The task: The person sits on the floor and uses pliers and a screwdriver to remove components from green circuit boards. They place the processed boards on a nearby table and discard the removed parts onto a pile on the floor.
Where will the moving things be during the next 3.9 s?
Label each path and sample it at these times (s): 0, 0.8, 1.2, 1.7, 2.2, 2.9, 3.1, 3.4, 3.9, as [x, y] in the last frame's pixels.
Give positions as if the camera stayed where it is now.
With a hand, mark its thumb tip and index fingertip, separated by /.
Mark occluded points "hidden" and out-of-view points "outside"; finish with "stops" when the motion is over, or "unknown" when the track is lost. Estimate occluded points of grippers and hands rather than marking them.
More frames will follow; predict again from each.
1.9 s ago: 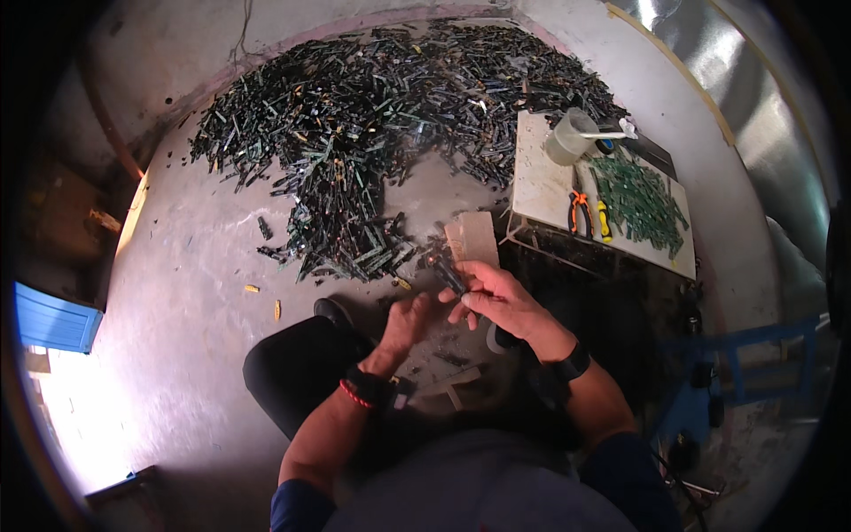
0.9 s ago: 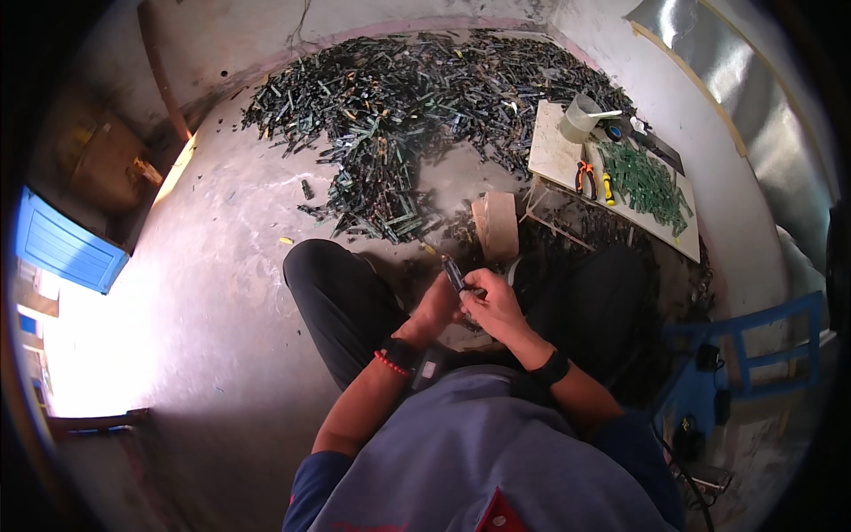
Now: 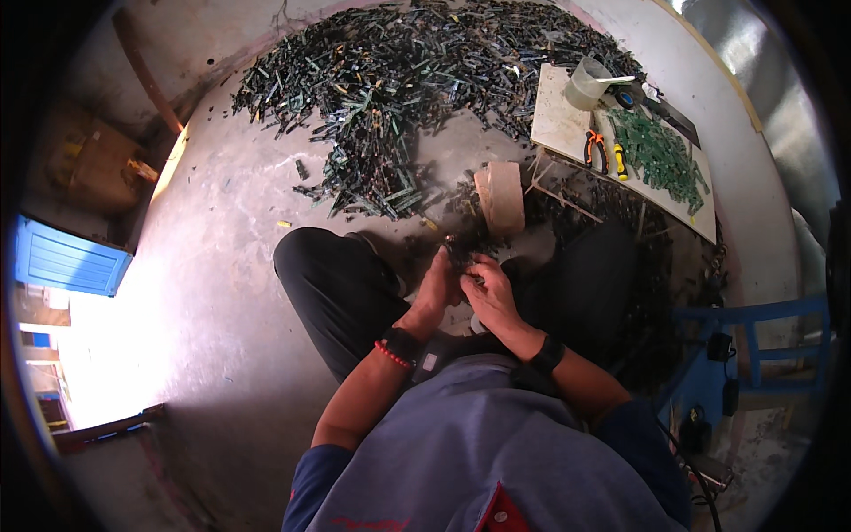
orange-handled needle-nose pliers: [594, 140] [594, 140] [594, 140] [594, 140] [594, 140] [596, 189] [525, 237] [497, 272] [486, 281]
right hand: [464, 280]/[465, 274] [460, 271]/[467, 258] [468, 260]/[463, 256] [490, 242]/[492, 234] [621, 161]/[628, 160] [595, 204]/[576, 195] [527, 260]/[513, 247] [505, 298]/[497, 282] [497, 307]/[492, 287]

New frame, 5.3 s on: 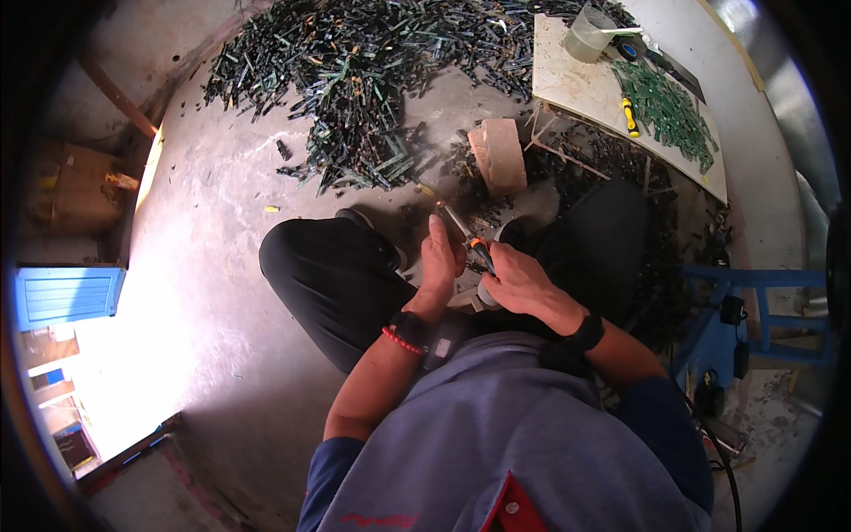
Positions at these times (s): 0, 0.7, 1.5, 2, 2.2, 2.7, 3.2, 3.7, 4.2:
green circuit board strip with black casing: [443, 221] [442, 222] [442, 232] [439, 228] [440, 226] [432, 234] [434, 231] [433, 225] [432, 234]
orange-handled needle-nose pliers: [477, 245] [474, 243] [495, 227] [472, 243] [465, 244] [474, 228] [466, 246] [462, 247] [470, 241]
left hand: [429, 214]/[459, 246] [438, 216]/[456, 245] [431, 223]/[455, 252] [425, 219]/[453, 249] [428, 217]/[455, 243] [420, 223]/[443, 252] [420, 219]/[443, 248] [425, 218]/[450, 246] [424, 225]/[443, 253]
right hand: [486, 275]/[492, 257] [484, 270]/[496, 257] [511, 242]/[511, 223] [480, 273]/[487, 254] [468, 271]/[478, 261] [491, 247]/[491, 229] [475, 270]/[479, 253] [470, 274]/[477, 260] [480, 263]/[482, 244]

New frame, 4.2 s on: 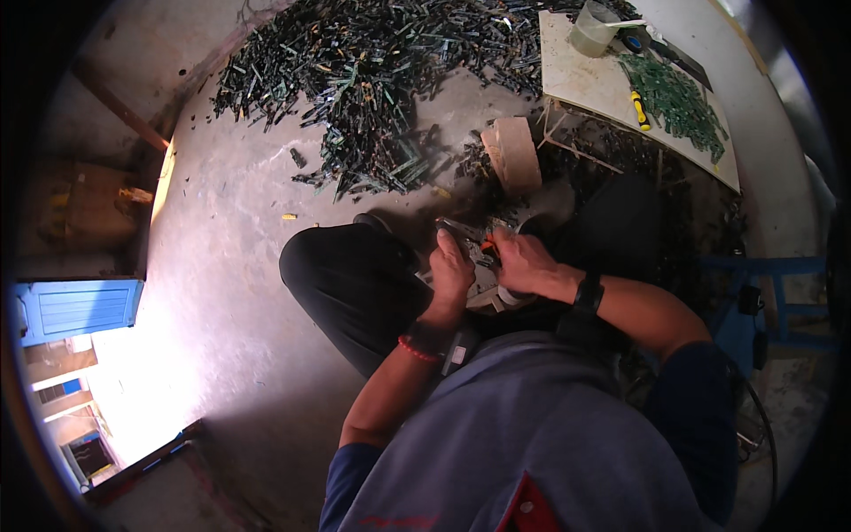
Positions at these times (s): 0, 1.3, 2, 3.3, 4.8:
orange-handled needle-nose pliers: [488, 242] [483, 246] [507, 227] [494, 250] [482, 252]
right hand: [499, 263]/[500, 244] [491, 274]/[498, 261] [523, 235]/[521, 223] [500, 277]/[507, 256] [488, 278]/[490, 264]

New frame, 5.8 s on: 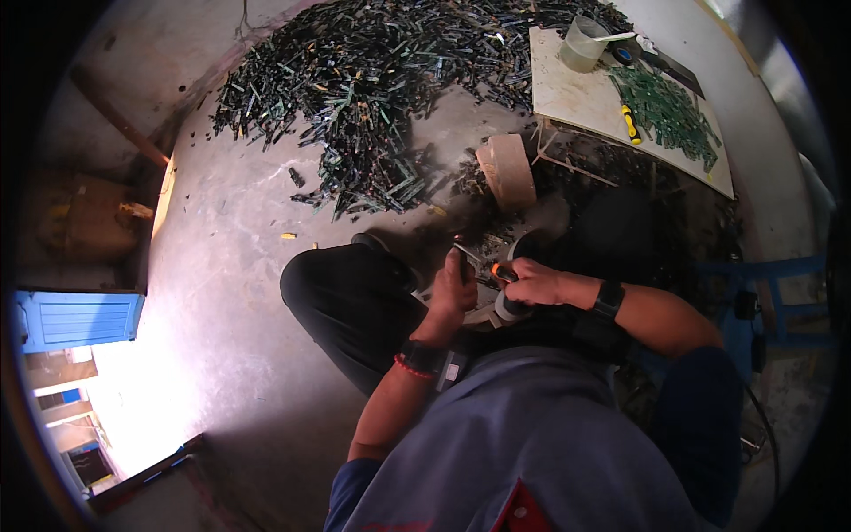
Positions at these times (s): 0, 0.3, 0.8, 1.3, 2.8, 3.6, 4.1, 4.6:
green circuit board strip with black casing: [461, 261] [458, 251] [452, 252] [455, 251] [462, 242] [464, 243] [459, 240] [453, 240]
right hand: [510, 289]/[509, 282] [514, 277]/[513, 261] [503, 283]/[511, 269] [497, 287]/[507, 275] [497, 283]/[498, 299] [498, 292]/[500, 301] stops

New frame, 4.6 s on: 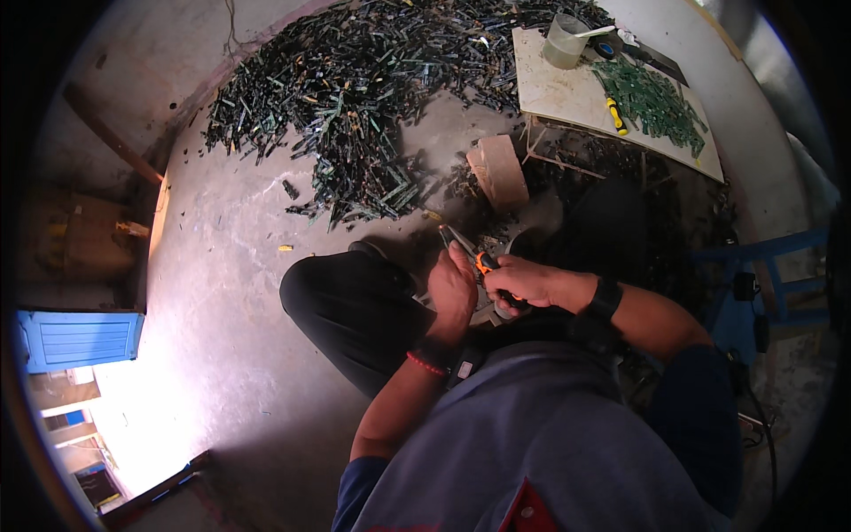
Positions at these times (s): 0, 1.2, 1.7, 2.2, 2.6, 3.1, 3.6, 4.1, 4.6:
green circuit board strip with black casing: [448, 241] [454, 253] [456, 252] [454, 252] [453, 253] [456, 251] [466, 251] [489, 165] [495, 130]
orange-handled needle-nose pliers: [483, 263] [513, 239] [574, 148] [581, 114] stops
left hand: [456, 244]/[458, 258] [445, 244]/[463, 269] [442, 245]/[464, 271] [441, 244]/[463, 272] [441, 244]/[463, 270] [442, 243]/[473, 252] [443, 231]/[484, 240] [463, 157]/[485, 191] [475, 132]/[493, 149]
right hand: [489, 289]/[495, 298] [518, 257]/[520, 247] [567, 157]/[584, 146] [577, 120]/[591, 112] [509, 211]/[511, 194] [473, 297]/[466, 261] [483, 256]/[474, 242] [507, 133]/[507, 159] [507, 101]/[501, 116]

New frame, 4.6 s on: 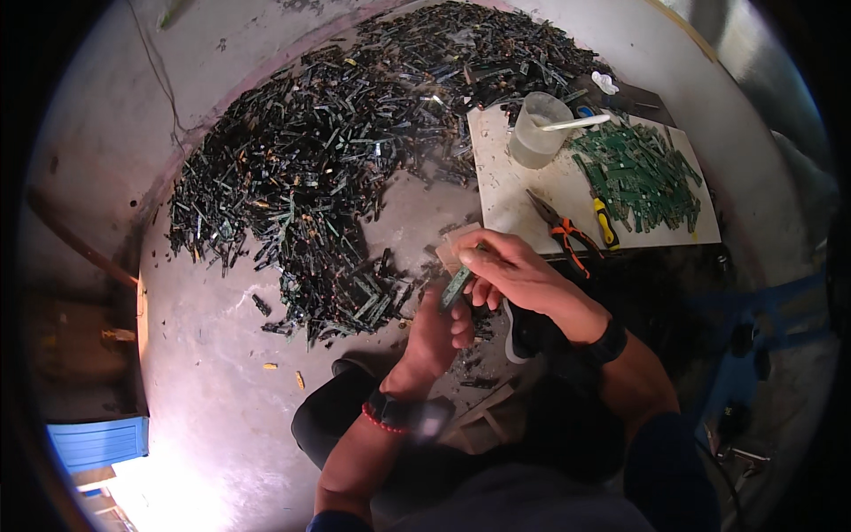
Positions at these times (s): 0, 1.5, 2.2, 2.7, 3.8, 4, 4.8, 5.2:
green circuit board strip with black casing: [457, 285] [465, 267] [454, 279] [440, 289] [452, 284] [460, 298] [446, 290] [448, 279]
left hand: [435, 279]/[458, 304] [438, 267]/[451, 304] [428, 282]/[438, 317] [401, 271]/[423, 297] [411, 258]/[432, 277] [415, 271]/[436, 293] [415, 270]/[429, 301] [417, 263]/[432, 292]
right hand: [468, 256]/[463, 267] [482, 249]/[467, 252] [471, 256]/[459, 259] [458, 278]/[455, 280] [485, 281]/[469, 279] [492, 305]/[463, 290] [595, 230]/[608, 224] [614, 228]/[602, 215]

